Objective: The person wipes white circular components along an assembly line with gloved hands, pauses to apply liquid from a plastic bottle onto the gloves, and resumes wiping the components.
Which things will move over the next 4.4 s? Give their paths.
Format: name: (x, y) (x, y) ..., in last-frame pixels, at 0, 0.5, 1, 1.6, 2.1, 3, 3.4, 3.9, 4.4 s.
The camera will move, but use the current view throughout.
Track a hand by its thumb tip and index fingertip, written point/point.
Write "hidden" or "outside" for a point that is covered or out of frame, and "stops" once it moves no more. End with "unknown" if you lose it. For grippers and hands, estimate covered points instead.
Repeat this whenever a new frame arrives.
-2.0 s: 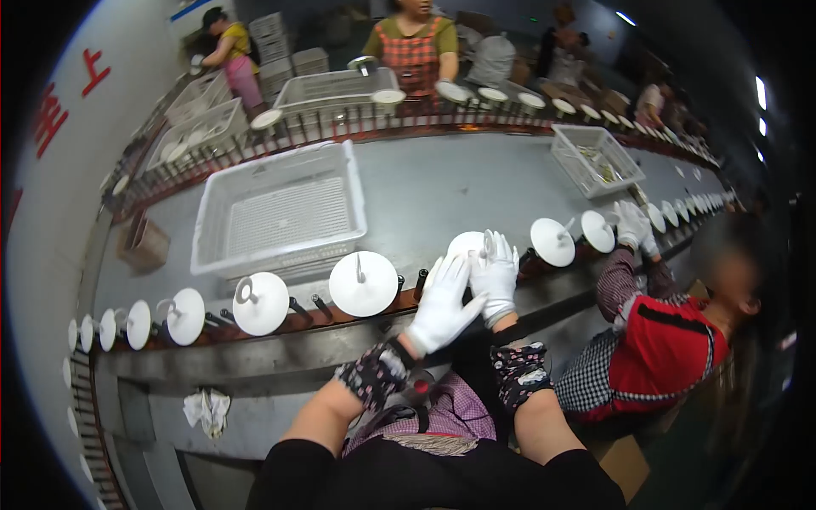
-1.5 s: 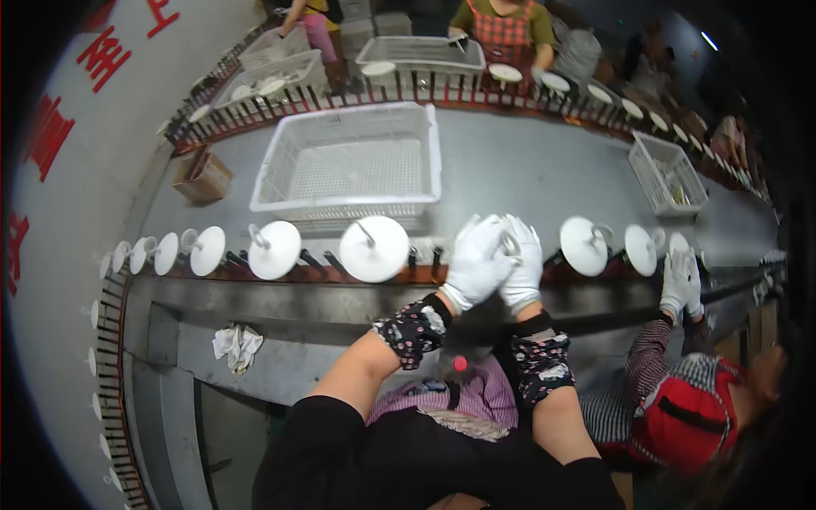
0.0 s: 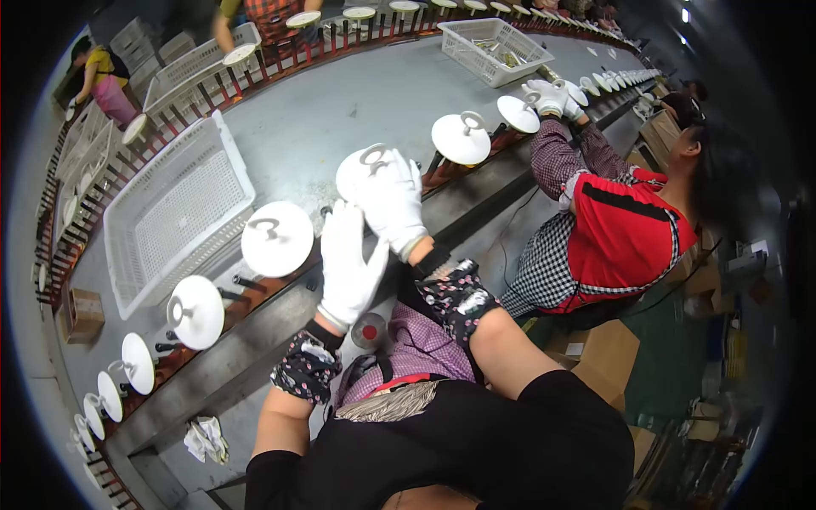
left hand: (378, 242)/(356, 204) (338, 181)/(323, 161) (375, 203)/(357, 175) (324, 177)/(322, 169) (394, 253)/(386, 221) (410, 205)/(397, 170) (446, 149)/(419, 116) (426, 216)/(413, 174) (459, 119)/(441, 107)
right hand: (361, 189)/(370, 168) (326, 186)/(326, 167) (398, 169)/(403, 146) (335, 183)/(331, 176) (383, 211)/(387, 181) (399, 172)/(401, 147) (402, 129)/(395, 121) (398, 178)/(395, 150) (421, 125)/(419, 122)

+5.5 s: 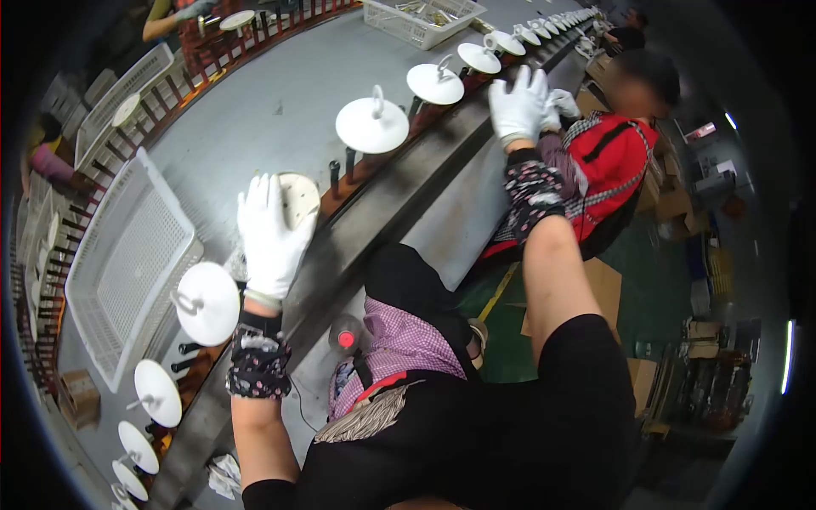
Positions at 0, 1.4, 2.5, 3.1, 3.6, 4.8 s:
white round disc with hook and cream underside: (289, 204) (230, 284) (159, 336) (159, 336) (159, 336) hidden
left hand: (306, 211)/(273, 177) (254, 251)/(219, 227) (252, 303)/(220, 300) (243, 245)/(228, 239) (278, 213)/(263, 205) (324, 218)/(298, 197)
right hand: (495, 82)/(523, 66) (210, 242)/(182, 225) (257, 309)/(237, 301) (240, 253)/(233, 247) (266, 227)/(257, 215) (314, 204)/(306, 177)

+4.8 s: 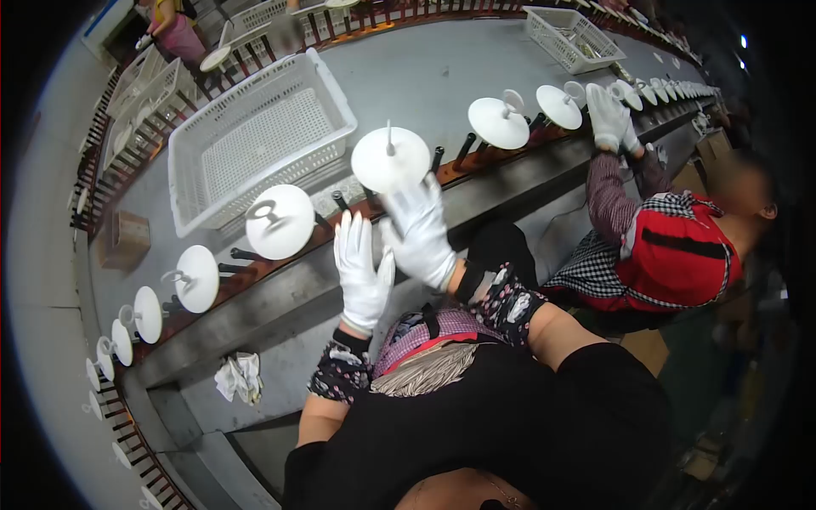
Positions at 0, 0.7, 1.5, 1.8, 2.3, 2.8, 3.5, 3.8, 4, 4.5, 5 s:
left hand: (398, 251)/(372, 220) (385, 250)/(366, 222) (425, 207)/(407, 177) (493, 190)/(477, 153) (450, 185)/(435, 159) (486, 160)/(460, 127) (514, 209)/(509, 178) (535, 141)/(526, 121) (532, 137)/(525, 119) (561, 171)/(551, 138) (504, 161)/(493, 137)
right hand: (392, 234)/(388, 196) (386, 245)/(376, 213) (417, 206)/(408, 170) (487, 161)/(487, 127) (450, 186)/(444, 162) (448, 151)/(447, 135) (524, 172)/(530, 144) (516, 135)/(514, 120) (533, 135)/(526, 126) (562, 153)/(570, 126) (512, 186)/(512, 158)

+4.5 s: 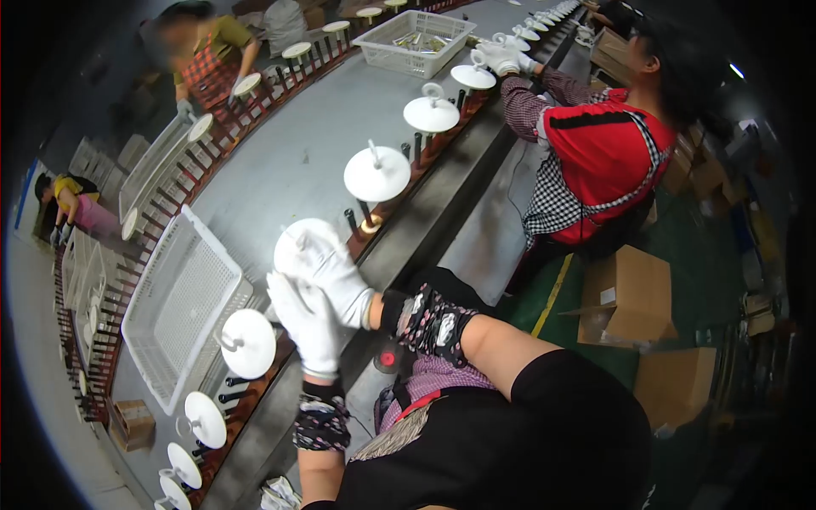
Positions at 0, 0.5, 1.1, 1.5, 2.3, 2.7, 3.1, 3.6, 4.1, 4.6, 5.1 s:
left hand: (317, 293)/(283, 273) (265, 323)/(245, 309) (273, 279)/(252, 262) (304, 317)/(278, 300) (333, 207)/(316, 195) (417, 198)/(389, 175) (402, 136)/(378, 128) (460, 173)/(439, 154) (440, 98)/(428, 89) (490, 136)/(480, 118) (471, 80)/(457, 70)
right hand: (301, 279)/(295, 240) (277, 346)/(257, 326) (259, 289)/(257, 275) (294, 315)/(277, 290) (323, 216)/(315, 203) (393, 156)/(395, 132) (378, 143)/(374, 141) (437, 140)/(431, 120) (427, 102)/(419, 96) (474, 106)/(469, 92) (449, 90)/(439, 88)

